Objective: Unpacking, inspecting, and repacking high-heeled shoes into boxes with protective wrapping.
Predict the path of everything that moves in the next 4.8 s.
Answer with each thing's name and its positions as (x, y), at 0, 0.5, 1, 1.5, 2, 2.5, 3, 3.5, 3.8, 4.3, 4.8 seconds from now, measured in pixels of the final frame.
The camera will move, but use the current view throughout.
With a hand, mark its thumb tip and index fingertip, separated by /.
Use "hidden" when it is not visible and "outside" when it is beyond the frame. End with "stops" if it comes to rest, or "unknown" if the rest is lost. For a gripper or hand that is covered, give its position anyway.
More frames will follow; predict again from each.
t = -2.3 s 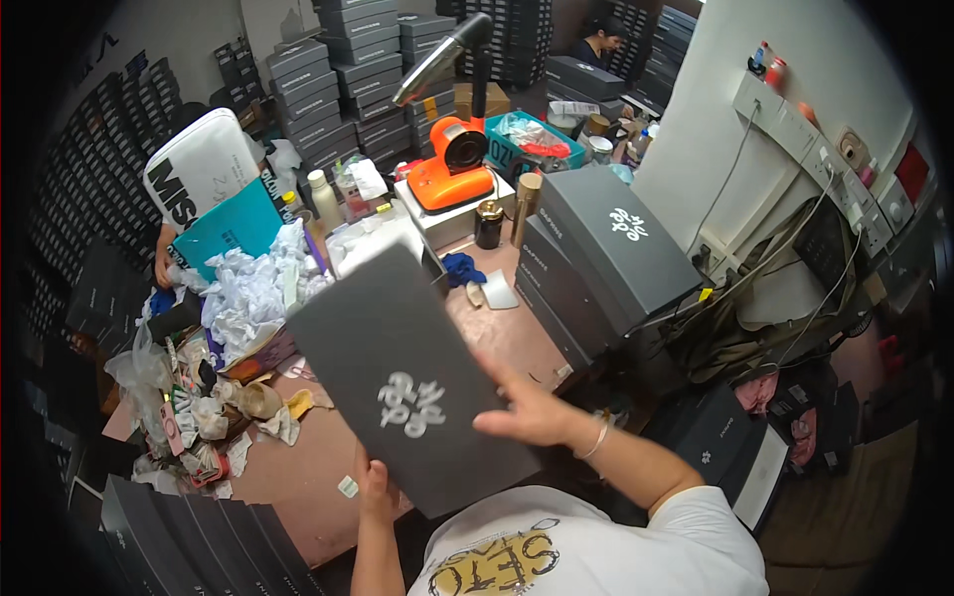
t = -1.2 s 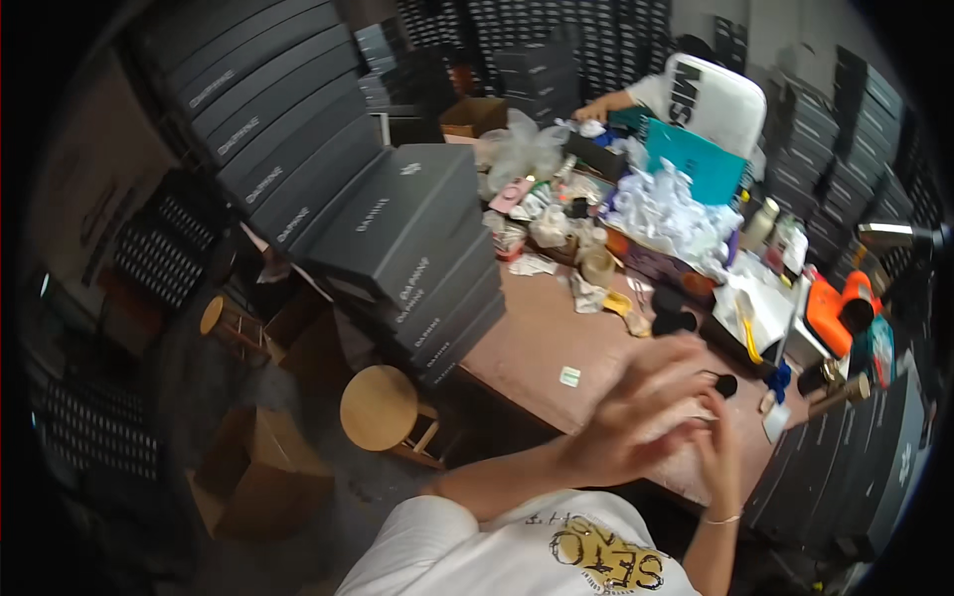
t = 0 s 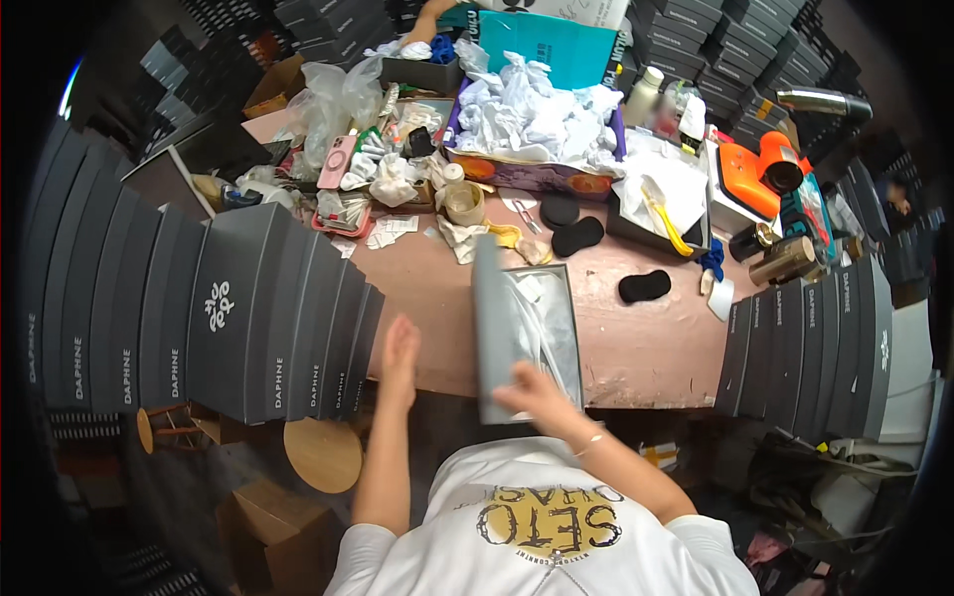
grey shoebox lid: (490, 328) (387, 322) stops
black high-heeled shoe: hidden hidden hidden (570, 359) (467, 350) (439, 314) (442, 304) (464, 319) (487, 311) (570, 306) (496, 363)
white translucent shoe bag: (534, 328) (537, 320) (525, 336) (548, 327) (469, 341) (440, 308) (441, 295) (457, 304) (482, 308) (340, 263) (409, 279)
white paper stuffing wad: hidden hidden hidden hidden hidden hidden hidden hidden hidden (571, 311) (501, 363)
left hand: (415, 330)/(404, 316) (548, 353)/(555, 333) (525, 376)/(526, 363) (509, 335)/(521, 326) (461, 318)/(479, 318) (412, 286)/(440, 280) (406, 288)/(431, 281) (395, 293)/(438, 280) (411, 271)/(438, 258) (335, 291)/(330, 276) (482, 367)/(498, 361)
right hand: (496, 393)/(504, 382) (533, 396)/(535, 378) (543, 344)/(545, 315) (574, 319)/(566, 309) (482, 346)/(489, 330) (511, 360)/(509, 363) (511, 348)/(516, 318) (502, 364)/(500, 343) (527, 356)/(535, 321) (601, 330)/(600, 319) (514, 326)/(519, 316)

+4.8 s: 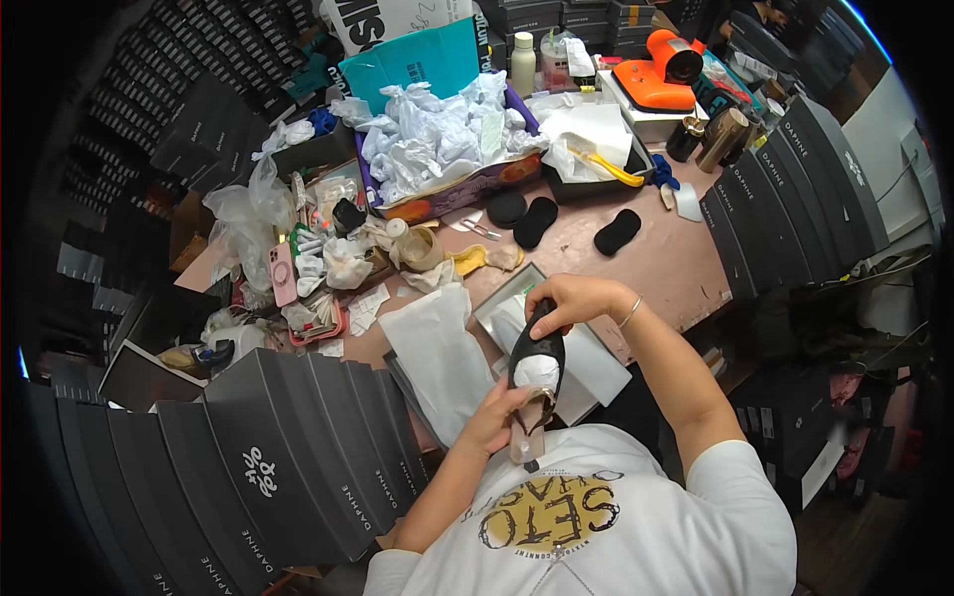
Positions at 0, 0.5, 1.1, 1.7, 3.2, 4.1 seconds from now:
black high-heeled shoe: (534, 375) (509, 380) (491, 390) (488, 395) (508, 401) (499, 411)
white paper stuffing wad: (537, 372) (510, 377) (530, 289) stops
left hand: (524, 386)/(533, 372) (531, 413)/(503, 382) (493, 406)/(489, 381) (461, 353)/(465, 344) (479, 342)/(487, 336) (473, 363)/(466, 343)
right hand: (534, 336)/(531, 323) (522, 387)/(516, 372) (468, 377)/(475, 381) (463, 417)/(478, 406) (493, 396)/(504, 390) (515, 426)/(507, 425)

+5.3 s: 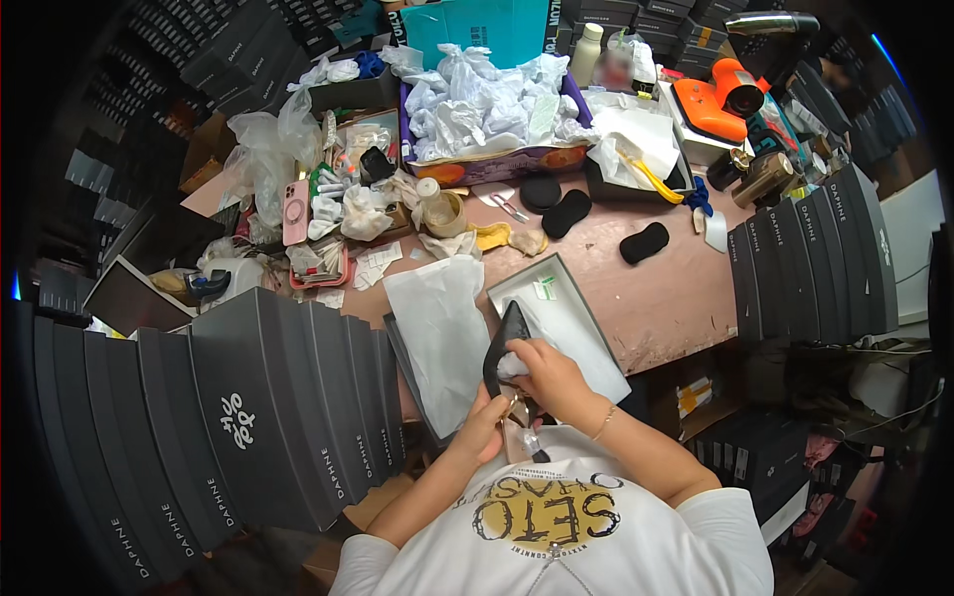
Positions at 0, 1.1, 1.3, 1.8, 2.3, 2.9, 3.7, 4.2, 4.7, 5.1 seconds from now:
black high-heeled shoe: (510, 372) (475, 337) (499, 355) (521, 390) (517, 392) (435, 359) stops
black high-heeled shoe: (537, 334) (537, 334) (537, 334) (537, 334) (537, 334) (536, 329) (504, 322) (495, 343) (509, 359) (547, 356)
white translucent shoe bag: (574, 343) (574, 343) (574, 343) (574, 343) (574, 343) (549, 341) (505, 326) (480, 340) (507, 381) (544, 370)
white paper stuffing wad: (511, 367) hidden hidden hidden hidden (423, 370) stops
left hand: (511, 398)/(512, 367) (459, 338)/(485, 332) (405, 335)/(402, 309) (527, 370)/(537, 346) (516, 351)/(521, 345) (549, 388)/(529, 348) (418, 307)/(452, 289) (422, 312)/(443, 301) (449, 337)/(478, 331) (519, 387)/(538, 372)
right hand: (517, 382)/(512, 350) (540, 363)/(522, 374) (573, 334)/(559, 358) (552, 332)/(523, 346) (521, 355)/(524, 347) (558, 370)/(561, 340) (561, 352)/(568, 307) (547, 371)/(544, 359) (583, 300)/(586, 285) (592, 338)/(595, 314)

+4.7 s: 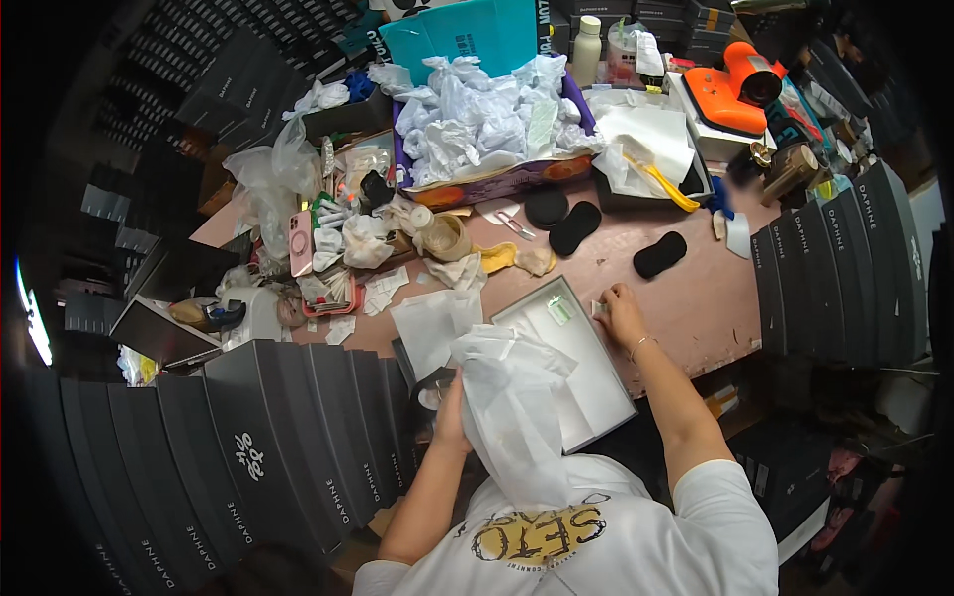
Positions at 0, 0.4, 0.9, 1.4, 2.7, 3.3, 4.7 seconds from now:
black high-heeled shoe: (507, 395) (544, 391) (535, 417) (549, 415) (713, 307) (644, 395) (509, 374)
white translucent shoe bag: (511, 410) (547, 400) (532, 427) (549, 417) (587, 363) (568, 338) (568, 338)
white paper stuffing wad: hidden hidden hidden hidden (701, 312) (626, 397) hidden
left hand: (451, 367)/(482, 359) (519, 420)/(543, 401) (501, 427)/(516, 394) (469, 399)/(490, 402) (583, 404)/(591, 387) (572, 337)/(588, 322) (505, 386)/(538, 379)
right hand: (597, 317)/(601, 301) (593, 372)/(598, 346) (563, 393)/(563, 366) (645, 373)/(611, 360) (740, 311)/(739, 304) (667, 369)/(678, 340) (500, 368)/(500, 357)

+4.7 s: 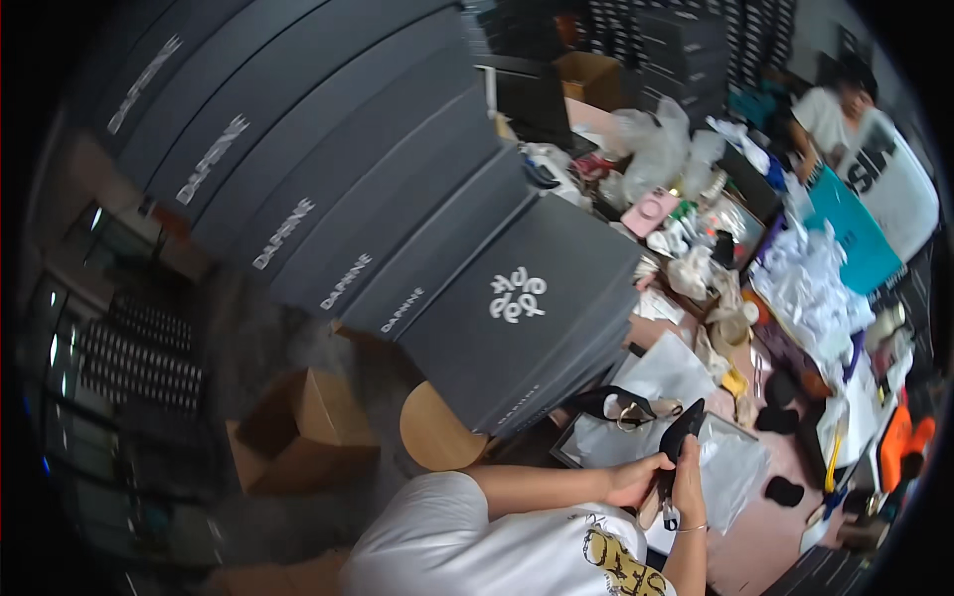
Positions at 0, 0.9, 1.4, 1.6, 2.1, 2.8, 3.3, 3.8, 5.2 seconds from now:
black high-heeled shoe: (675, 454) (637, 477) (649, 486) (644, 484) (650, 497) (651, 463) (646, 477) (671, 485) (713, 456)
white paper stuffing wad: hidden hidden (719, 457) (719, 457) (719, 457) (719, 457) (670, 482) (685, 485) hidden
left hand: (672, 459)/(684, 477) (663, 419)/(666, 429) (687, 429)/(688, 445) (677, 429)/(676, 445) (692, 446)/(690, 460) (646, 475)/(656, 475) (629, 502)/(648, 477) (638, 508)/(663, 471) (689, 470)/(692, 473)
right hand: (681, 445)/(674, 436) (625, 488)/(630, 476) (650, 471)/(657, 471) (649, 466)/(649, 473) (652, 489)/(658, 488) (690, 488)/(692, 474) (658, 499)/(669, 480) (674, 489)/(713, 465) (673, 519)/(683, 502)

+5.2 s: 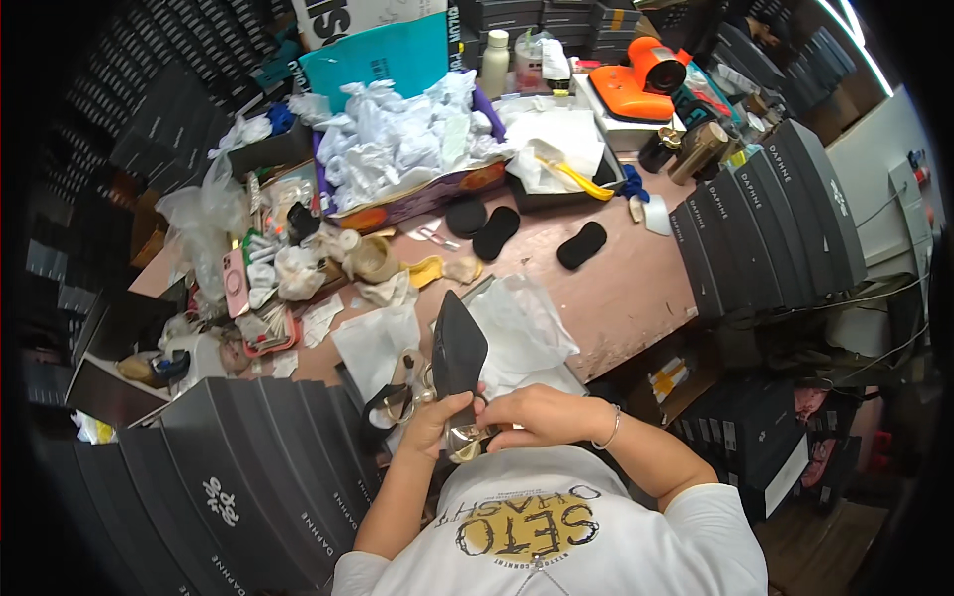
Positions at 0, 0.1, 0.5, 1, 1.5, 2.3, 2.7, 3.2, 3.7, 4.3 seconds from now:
black high-heeled shoe: (459, 365) (456, 352) (422, 296) (380, 323) (392, 348) (472, 393) (453, 381) (472, 362) (513, 350) (490, 331)
white translucent shoe bag: (519, 331) (519, 331) (519, 331) (519, 331) (519, 331) (519, 331) (519, 331) (519, 331) (519, 331) (497, 347)
black oval sponge: (581, 244) (581, 244) (567, 253) (471, 365) (466, 388) (537, 297) (577, 356) (554, 281) stops
left hand: (463, 393)/(475, 383) (462, 378)/(476, 372) (416, 307)/(447, 310) (383, 321)/(412, 318) (370, 358)/(423, 345) (427, 395)/(499, 403) (418, 368)/(470, 381) (494, 403)/(486, 384) (394, 420)/(393, 418) (386, 429)/(383, 431)
right hand: (499, 443)/(487, 424) (529, 346)/(519, 325) (580, 262)/(566, 233) (493, 384)/(471, 369) (494, 402)/(471, 375) (539, 288)/(536, 277) (581, 350)/(573, 339) (552, 304)/(567, 262) (519, 356)/(519, 331) (469, 378)/(454, 344)

